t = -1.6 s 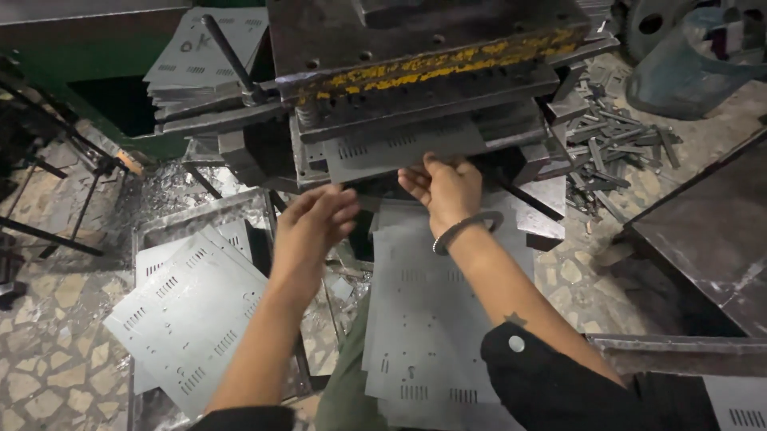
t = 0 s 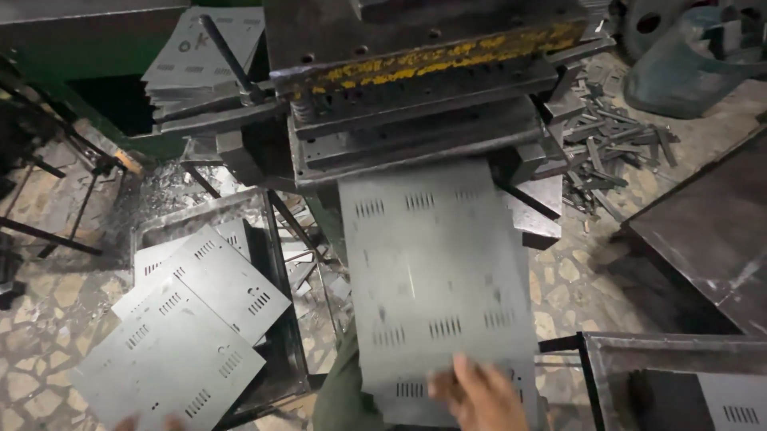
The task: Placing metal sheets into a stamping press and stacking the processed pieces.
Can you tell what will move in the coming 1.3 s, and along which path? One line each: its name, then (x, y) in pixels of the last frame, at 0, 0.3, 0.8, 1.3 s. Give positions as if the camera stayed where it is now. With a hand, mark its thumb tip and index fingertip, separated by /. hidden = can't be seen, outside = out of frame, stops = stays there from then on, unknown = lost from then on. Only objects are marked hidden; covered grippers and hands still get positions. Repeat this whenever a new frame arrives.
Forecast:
gray slotted metal sheet: (431, 271) (443, 329) (442, 334) (440, 323)
right hand: (465, 357)/(445, 359) (541, 340)/(529, 336) (530, 244)/(497, 259) (562, 254)/(552, 249)

